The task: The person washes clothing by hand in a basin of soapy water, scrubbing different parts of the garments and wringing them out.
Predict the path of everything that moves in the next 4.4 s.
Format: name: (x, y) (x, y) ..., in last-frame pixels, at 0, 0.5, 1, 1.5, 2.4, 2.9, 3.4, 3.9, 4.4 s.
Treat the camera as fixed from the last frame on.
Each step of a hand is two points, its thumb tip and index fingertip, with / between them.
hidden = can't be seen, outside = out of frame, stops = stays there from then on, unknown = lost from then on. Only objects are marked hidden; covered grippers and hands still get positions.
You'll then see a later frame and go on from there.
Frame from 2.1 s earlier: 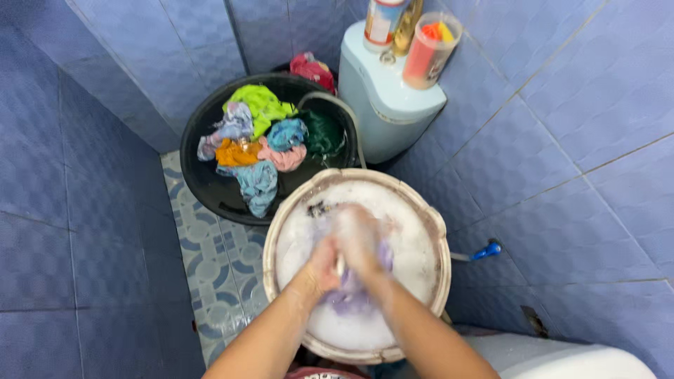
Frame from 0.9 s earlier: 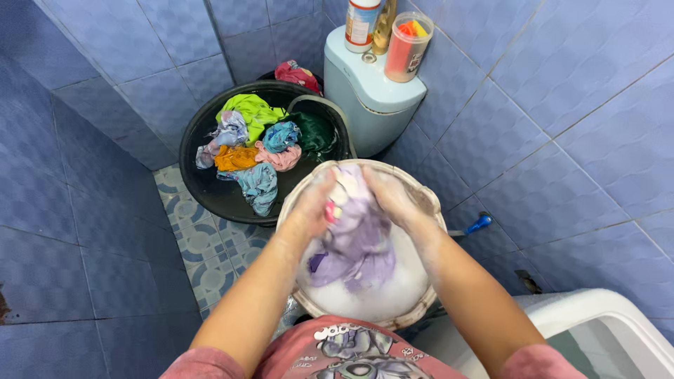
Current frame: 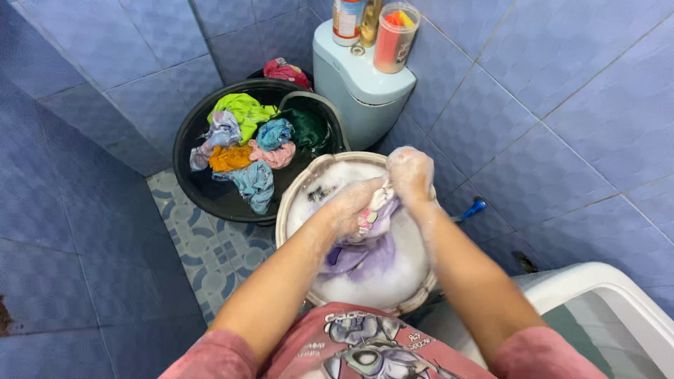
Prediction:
lavender printed garment: (366, 237) (360, 247) (345, 255) (349, 220) (372, 236) (384, 222) (388, 204) (376, 246) (374, 216)
left hand: (387, 179)/(395, 192) (367, 170)/(382, 178) (372, 180)/(377, 191) (347, 162)/(350, 168) (376, 178)/(388, 196) (386, 206)/(382, 206) (358, 159)/(380, 156) (380, 185)/(397, 193) (373, 175)/(390, 183)
right hand: (390, 154)/(392, 152) (341, 184)/(344, 176) (337, 180)/(342, 184) (352, 191)/(354, 177) (383, 169)/(387, 170) (423, 143)/(415, 147) (429, 158)/(415, 153) (364, 166)/(369, 157) (384, 156)/(388, 160)

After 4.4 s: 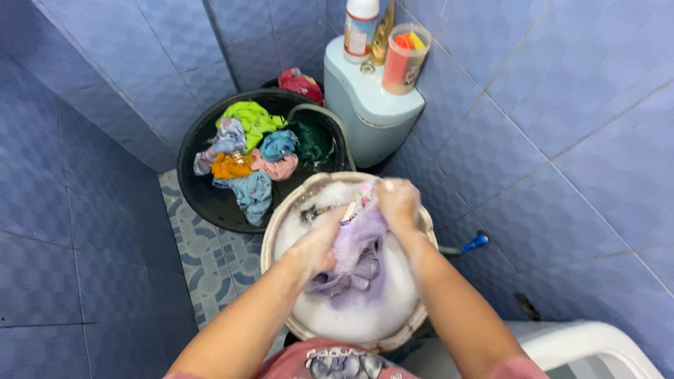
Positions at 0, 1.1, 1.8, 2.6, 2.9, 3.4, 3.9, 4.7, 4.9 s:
lavender printed garment: (356, 247) (352, 275) (347, 286) (349, 244) (346, 249) (353, 269) (346, 266) (338, 311) (334, 322)
left hand: (356, 206)/(374, 216) (346, 211)/(366, 222) (350, 201)/(373, 213) (321, 199)/(345, 201) (321, 197)/(347, 203) (353, 220)/(366, 225) (333, 236)/(322, 233) (339, 269)/(337, 264) (336, 274)/(333, 269)
right hand: (374, 185)/(378, 188) (347, 183)/(341, 200) (340, 215)/(345, 201) (387, 183)/(378, 192) (379, 228)/(377, 209) (323, 227)/(330, 222) (380, 225)/(386, 221) (354, 288)/(366, 276) (356, 286)/(366, 275)

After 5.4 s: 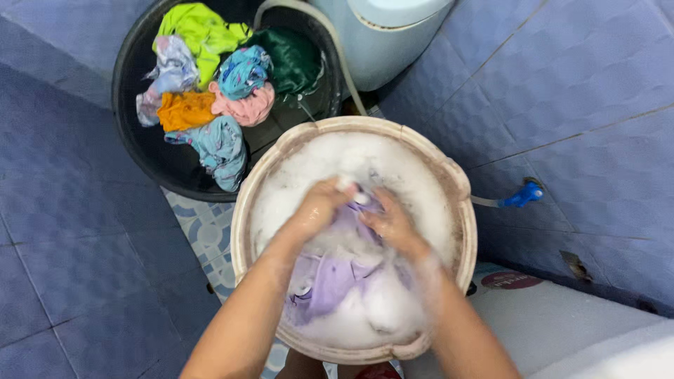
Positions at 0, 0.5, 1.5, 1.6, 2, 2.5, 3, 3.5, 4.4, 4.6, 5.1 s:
lavender printed garment: (337, 258) (355, 255) (337, 265) (338, 267) (332, 262) (342, 290) (341, 274) (346, 268) (342, 261) (342, 274) (344, 274)
left hand: (351, 190)/(358, 185) (359, 192)/(366, 195) (330, 255)/(333, 229) (320, 255)/(335, 233) (290, 235)/(328, 227) (326, 201)/(364, 207) (328, 189)/(370, 200) (339, 198)/(372, 208) (330, 197)/(346, 197) (315, 183)/(354, 187) (344, 192)/(363, 208)
right hand: (358, 214)/(361, 198) (363, 171)/(358, 189) (364, 192)/(358, 183) (361, 195)/(361, 179) (406, 206)/(397, 198) (328, 215)/(338, 185) (347, 226)/(354, 190) (365, 188)/(372, 171) (367, 199)/(359, 202) (391, 195)/(358, 189) (304, 214)/(312, 192)

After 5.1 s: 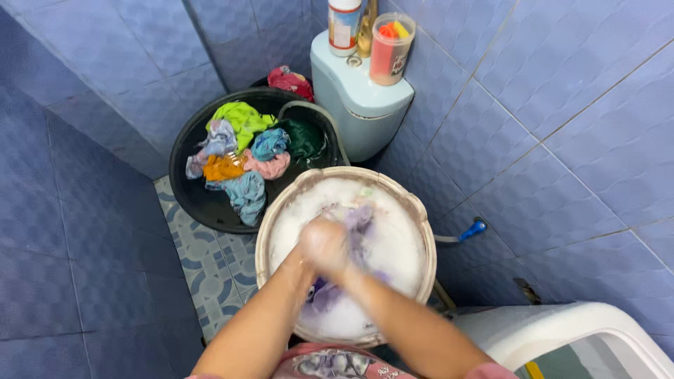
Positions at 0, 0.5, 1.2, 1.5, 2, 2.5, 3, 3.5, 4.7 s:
lavender printed garment: (335, 274) (320, 259) (332, 284) (330, 261) (345, 267) (351, 243) (337, 247) (347, 235) (349, 228)
left hand: (335, 210)/(347, 219) (302, 195)/(315, 206) (345, 206)/(350, 217) (321, 187)/(331, 199) (339, 208)/(349, 219) (356, 248)/(358, 256) (308, 194)/(330, 198) (355, 229)/(360, 219) (339, 233)/(333, 223)
right hand: (308, 233)/(313, 219) (349, 248)/(346, 238) (325, 213)/(332, 206) (346, 221)/(343, 212) (343, 197)/(349, 193) (385, 158)/(383, 164) (347, 226)/(341, 211) (362, 152)/(354, 166) (379, 164)/(376, 168)

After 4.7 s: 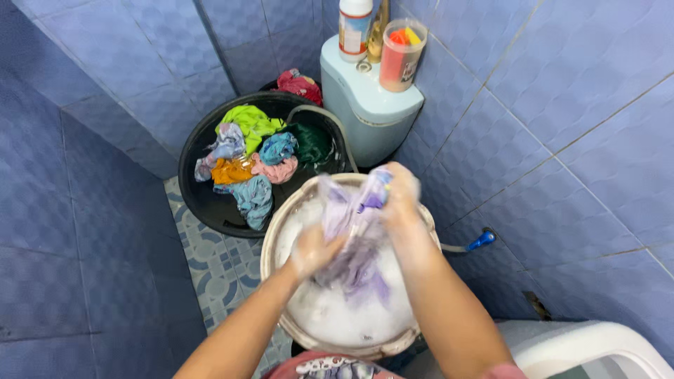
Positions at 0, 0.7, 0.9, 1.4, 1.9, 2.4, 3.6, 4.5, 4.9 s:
lavender printed garment: (355, 232) (364, 242) (359, 261) (353, 229) (343, 234) (354, 250) (351, 218) (351, 246) (349, 239)
left hand: (344, 237)/(338, 226) (340, 196)/(350, 201) (354, 208)/(353, 213) (349, 204)/(354, 198) (346, 205)/(356, 198) (337, 195)/(347, 199) (316, 169)/(350, 174) (335, 181)/(358, 186) (350, 191)/(362, 193)
right hand: (387, 167)/(384, 171) (320, 227)/(326, 210) (359, 192)/(361, 187) (368, 187)/(377, 185) (349, 190)/(348, 179) (333, 197)/(331, 199) (367, 150)/(375, 157) (307, 227)/(316, 197) (359, 179)/(366, 181)

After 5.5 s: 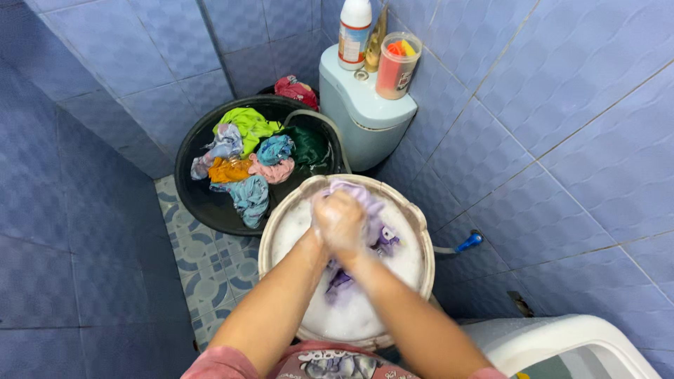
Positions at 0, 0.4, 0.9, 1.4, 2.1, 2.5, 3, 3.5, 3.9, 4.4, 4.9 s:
lavender printed garment: (363, 230) (355, 237) (367, 242) (368, 215) (360, 236) (354, 241) (363, 237) (375, 223) (360, 245) (361, 251) (359, 241)
left hand: (324, 188)/(335, 196) (353, 186)/(356, 196) (339, 185)/(360, 192) (369, 227)/(347, 220) (354, 194)/(366, 195) (360, 185)/(362, 188) (345, 176)/(364, 192) (332, 227)/(330, 226) (342, 173)/(350, 174) (355, 194)/(363, 199) (353, 175)/(364, 188)
right hand: (315, 206)/(316, 203) (360, 173)/(350, 176) (326, 186)/(324, 182) (358, 132)/(366, 141) (333, 201)/(336, 194) (361, 182)/(352, 177) (316, 206)/(331, 212) (409, 151)/(406, 155) (351, 208)/(357, 208) (356, 173)/(352, 183) (363, 183)/(364, 183)

